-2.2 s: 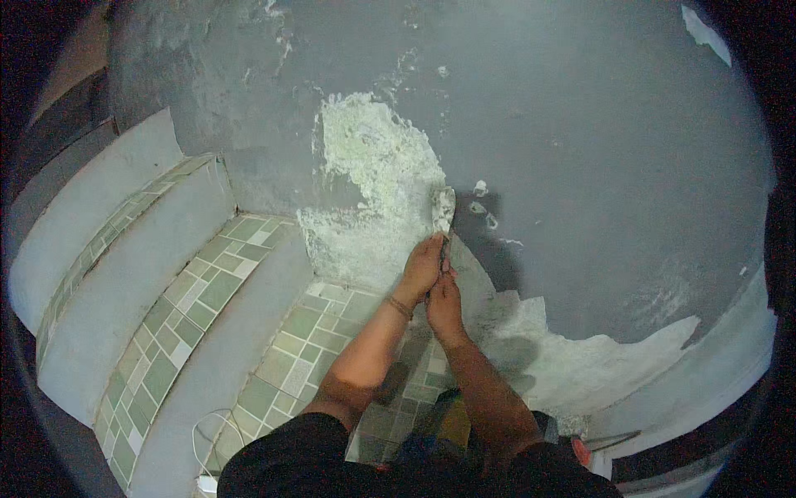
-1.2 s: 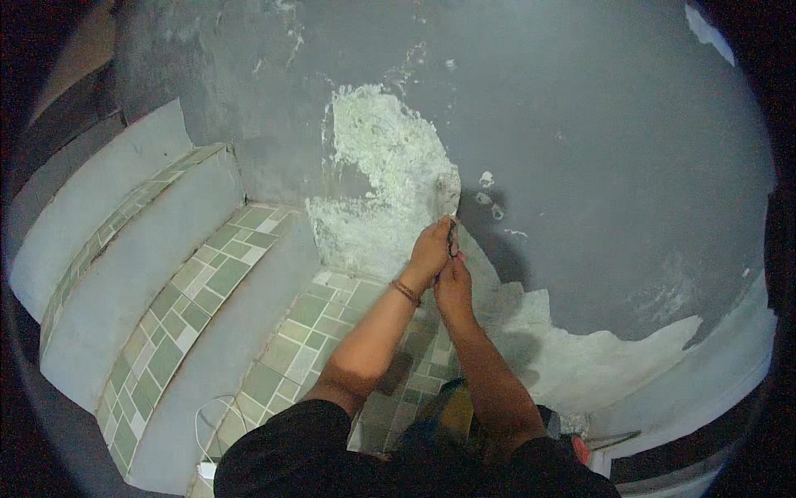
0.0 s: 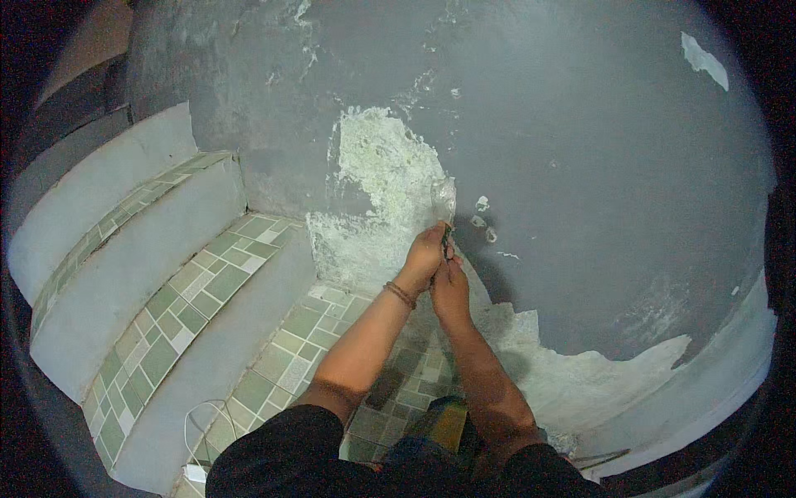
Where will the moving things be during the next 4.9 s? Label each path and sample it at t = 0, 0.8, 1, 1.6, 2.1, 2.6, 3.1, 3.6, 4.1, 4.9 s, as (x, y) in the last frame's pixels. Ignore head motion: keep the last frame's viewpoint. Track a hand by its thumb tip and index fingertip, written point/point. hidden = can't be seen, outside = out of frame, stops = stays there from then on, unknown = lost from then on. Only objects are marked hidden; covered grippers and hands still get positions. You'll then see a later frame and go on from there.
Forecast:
metal paint scraper with black handle: (444, 209) (444, 202) (445, 207) (443, 197) (440, 257) (447, 227) (450, 206) (448, 177) (452, 188) (448, 177)
left hand: (440, 227)/(455, 241) (448, 225)/(453, 231) (449, 225)/(453, 228) (440, 204)/(456, 215) (432, 280)/(440, 290) (447, 250)/(459, 267) (460, 231)/(461, 242) (455, 193)/(468, 215) (460, 198)/(475, 217) (458, 186)/(473, 203)
right hand: (441, 263)/(437, 258) (444, 255)/(446, 241) (446, 250)/(440, 248) (445, 244)/(445, 241) (443, 293)/(450, 300) (447, 271)/(448, 262) (455, 254)/(459, 241) (462, 230)/(465, 215) (472, 234)/(471, 220) (473, 227)/(474, 214)

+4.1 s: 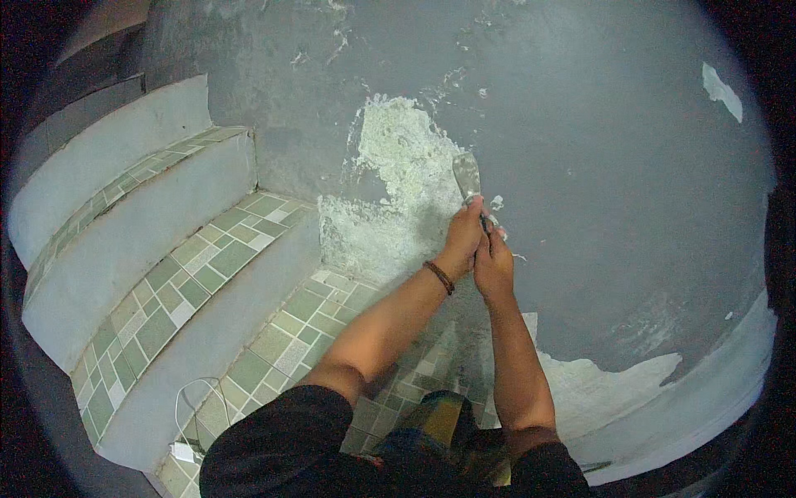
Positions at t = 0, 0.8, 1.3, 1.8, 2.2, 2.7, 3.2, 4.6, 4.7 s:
metal paint scraper with black handle: (469, 184) (466, 174) (466, 176) (462, 181) (455, 168) (450, 162) (424, 177) (439, 164) (436, 155)
left hand: (476, 195)/(488, 216) (476, 183)/(488, 202) (475, 184)/(485, 201) (468, 190)/(476, 208) (459, 177)/(468, 195) (455, 173)/(463, 189) (422, 206)/(416, 191) (438, 193)/(435, 165) (438, 193)/(435, 163)
right hand: (484, 232)/(483, 218) (486, 225)/(487, 212) (482, 224)/(480, 219) (469, 228)/(471, 224) (459, 218)/(463, 213) (451, 205)/(457, 202) (438, 332)/(436, 333) (555, 408)/(552, 409) (555, 408)/(552, 409)

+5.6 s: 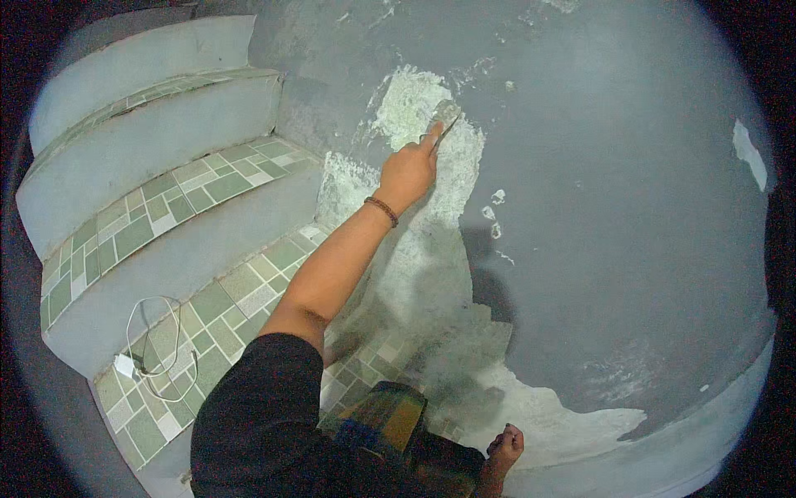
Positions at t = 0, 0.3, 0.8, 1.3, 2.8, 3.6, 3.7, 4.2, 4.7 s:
metal paint scraper with black handle: (442, 123) (443, 119) (448, 130) (439, 121) (452, 145) (458, 136) stops
left hand: (432, 160)/(437, 130) (435, 149)/(440, 119) (436, 161)/(442, 134) (433, 148)/(427, 114) (447, 174)/(452, 144) (453, 162)/(455, 132) (452, 166)/(455, 136) (449, 167)/(450, 138) (445, 162)/(449, 132)
right hand: (509, 428)/(506, 428) (505, 423)/(502, 424) (508, 424)/(505, 425) (515, 428)/(511, 429) (521, 436)/(519, 437) (520, 438)/(518, 440) (519, 438)/(517, 439) (518, 437)/(515, 439) (518, 432)/(515, 433)

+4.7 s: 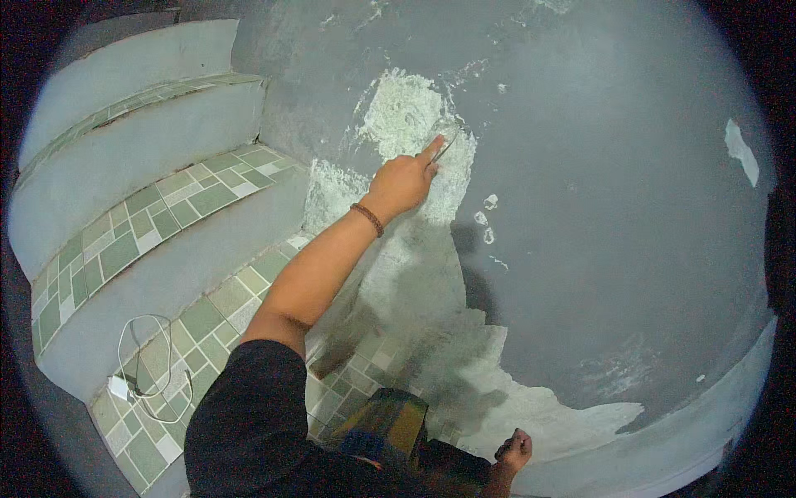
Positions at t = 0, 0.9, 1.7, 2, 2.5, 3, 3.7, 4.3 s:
metal paint scraper with black handle: (444, 141) (442, 135) (446, 136) (449, 139) (446, 115) (447, 129) (444, 120) (439, 115)
left hand: (436, 168)/(439, 136) (435, 161)/(436, 129) (440, 169)/(442, 136) (442, 165)/(443, 131) (444, 151)/(444, 117) (445, 157)/(444, 126) (441, 147)/(442, 114) (440, 142)/(439, 111)
right hand: (517, 432)/(514, 433) (514, 433)/(512, 434) (513, 428)/(510, 429) (514, 433)/(510, 434) (511, 435)/(508, 435) (507, 438)/(503, 438) (504, 438)/(501, 439) (506, 444)/(502, 445)

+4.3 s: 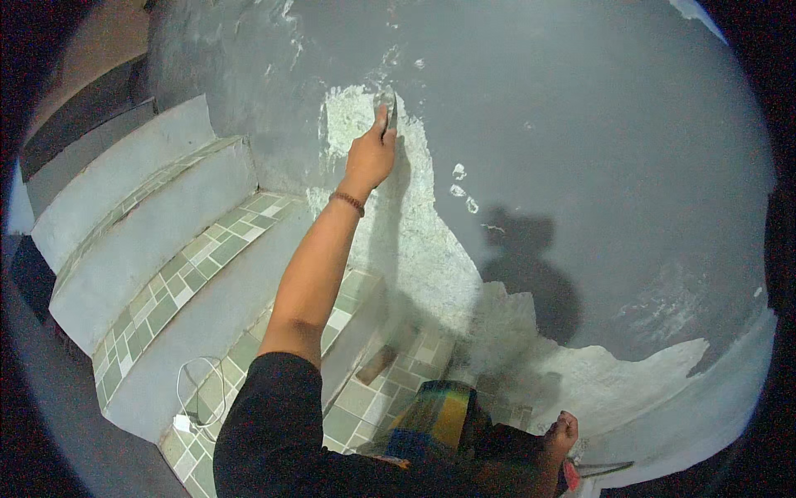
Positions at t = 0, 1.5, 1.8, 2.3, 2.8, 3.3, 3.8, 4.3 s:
metal paint scraper with black handle: (384, 112) (376, 104) (371, 105) (383, 116) (371, 108) (364, 103) (375, 113) (365, 105)
left hand: (394, 135)/(384, 108) (389, 128)/(377, 102) (383, 129)/(372, 106) (392, 136)/(380, 112) (378, 129)/(368, 106) (372, 124)/(363, 100) (379, 134)/(371, 108) (374, 134)/(364, 107)
right hand: (564, 414)/(560, 417) (564, 416)/(562, 417) (565, 416)/(562, 417) (566, 417)/(564, 419) (567, 415)/(565, 416) (565, 416)/(562, 422) (562, 408)/(563, 403) (580, 394)/(576, 397)

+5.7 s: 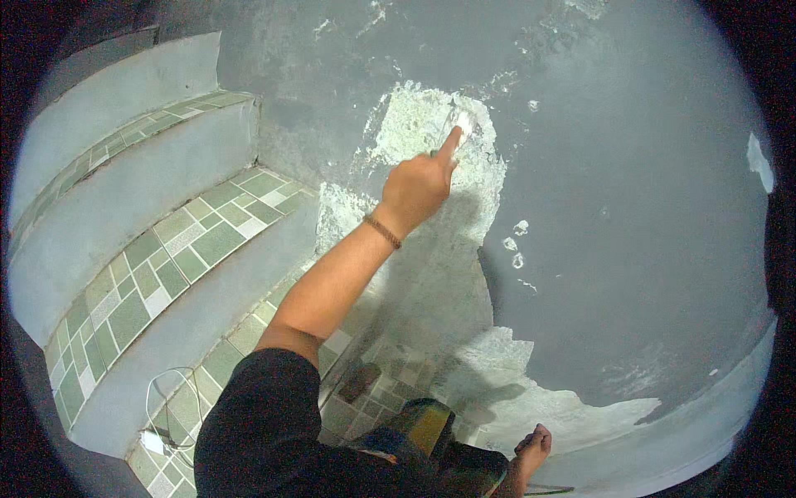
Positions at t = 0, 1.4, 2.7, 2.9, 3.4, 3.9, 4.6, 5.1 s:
metal paint scraper with black handle: (456, 132) (472, 171) (480, 162) (481, 161) (486, 151) (488, 158) (483, 145) (467, 159)
left hand: (451, 174)/(455, 136) (464, 172)/(485, 187) (478, 159)/(489, 180) (481, 161)/(490, 183) (486, 155)/(493, 177) (485, 153)/(495, 177) (478, 149)/(491, 170) (479, 169)/(486, 177)
right hand: (538, 428)/(535, 430) (469, 220)/(472, 207) (475, 213)/(488, 205) (475, 212)/(485, 205) (477, 210)/(484, 210) (477, 210)/(493, 199) (477, 203)/(490, 201) (470, 216)/(475, 211)

